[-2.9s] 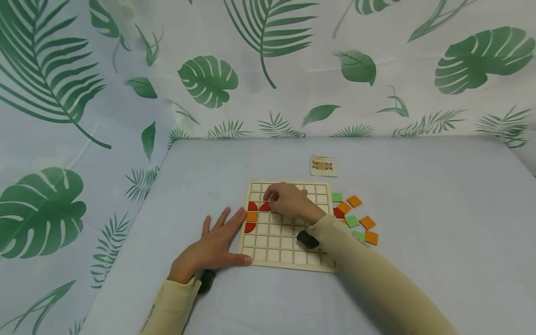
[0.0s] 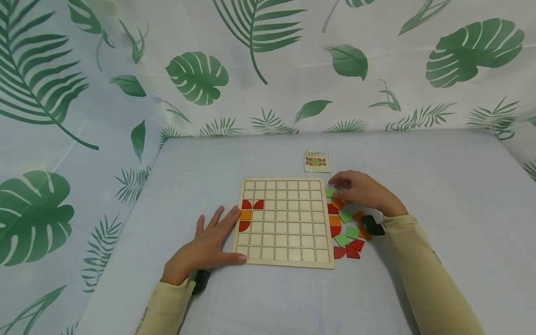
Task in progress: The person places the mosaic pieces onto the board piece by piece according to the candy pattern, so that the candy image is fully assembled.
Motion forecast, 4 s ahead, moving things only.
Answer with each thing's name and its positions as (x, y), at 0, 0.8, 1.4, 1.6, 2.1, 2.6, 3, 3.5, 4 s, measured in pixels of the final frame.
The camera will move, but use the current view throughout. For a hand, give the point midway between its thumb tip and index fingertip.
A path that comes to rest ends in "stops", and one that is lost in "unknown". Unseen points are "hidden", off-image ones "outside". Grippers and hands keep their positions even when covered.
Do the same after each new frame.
light green square tile: (330, 193) (330, 193) (329, 189) (323, 185) (310, 187) (295, 192) (282, 194) (268, 202) (262, 210)
right hand: (339, 190) (338, 194) (338, 188) (333, 185) (321, 185) (306, 190) (294, 193) (281, 199) (274, 206)

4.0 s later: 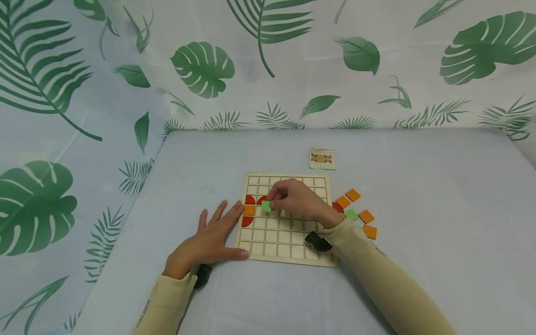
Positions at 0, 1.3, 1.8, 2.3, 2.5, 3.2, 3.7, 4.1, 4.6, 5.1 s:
right hand: (278, 203) (272, 206) (272, 206) (274, 204) (276, 203) (311, 191) (343, 198) (362, 217) (371, 244) (368, 248)

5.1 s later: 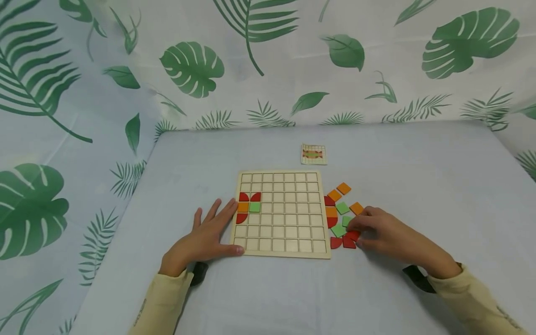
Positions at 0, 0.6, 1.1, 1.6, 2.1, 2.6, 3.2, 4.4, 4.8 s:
red quarter-circle tile: (353, 235) (352, 230) (344, 226) (328, 221) (312, 216) (294, 213) (275, 214) (254, 217) (254, 218)
right hand: (359, 239) (360, 236) (353, 225) (338, 217) (323, 214) (304, 209) (285, 209) (266, 214) (267, 214)

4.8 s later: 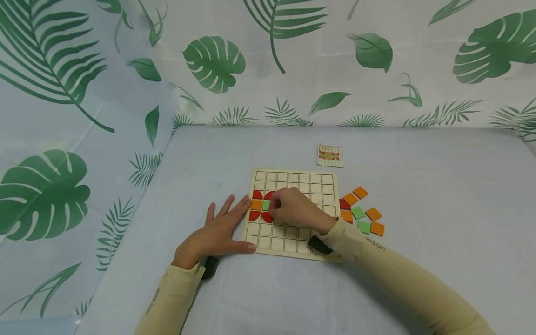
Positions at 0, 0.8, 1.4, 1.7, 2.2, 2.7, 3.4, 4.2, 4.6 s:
orange square tile: (360, 193) (360, 193) (360, 193) (360, 193) hidden hidden (360, 192) (357, 193) (341, 191)
right hand: (281, 214) (284, 214) (301, 208) (317, 204) (334, 192) (357, 181) (367, 193) (366, 192) (351, 189)

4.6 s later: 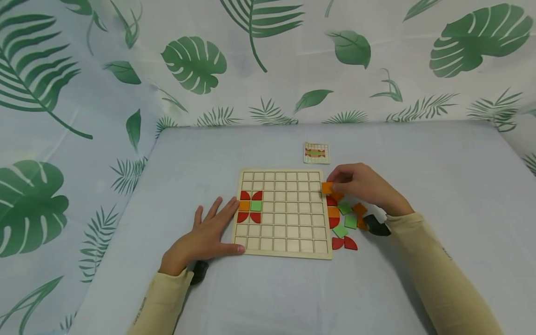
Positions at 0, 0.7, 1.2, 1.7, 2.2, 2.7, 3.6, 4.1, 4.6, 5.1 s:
orange square tile: (327, 188) (299, 199) (289, 198) (277, 191) (269, 194) stops
right hand: (337, 186) (310, 198) (300, 197) (288, 190) (282, 192) (280, 193) (279, 195) (276, 193) (287, 186) (306, 180)

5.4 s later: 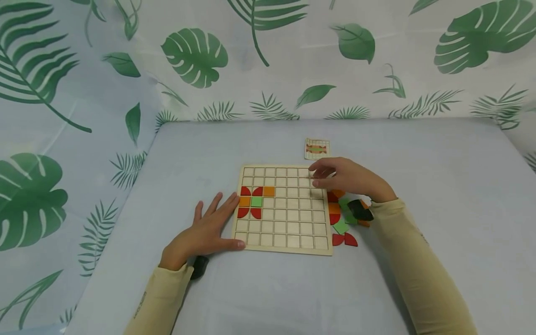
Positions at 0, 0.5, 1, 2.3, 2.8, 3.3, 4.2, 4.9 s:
light green square tile: (344, 203) (344, 203) (344, 203) (344, 203) (344, 203) (346, 200) (348, 196) (313, 187)
right hand: (318, 178) (331, 180) (332, 181) (342, 189) (349, 195) (355, 201) (356, 194) (323, 184)

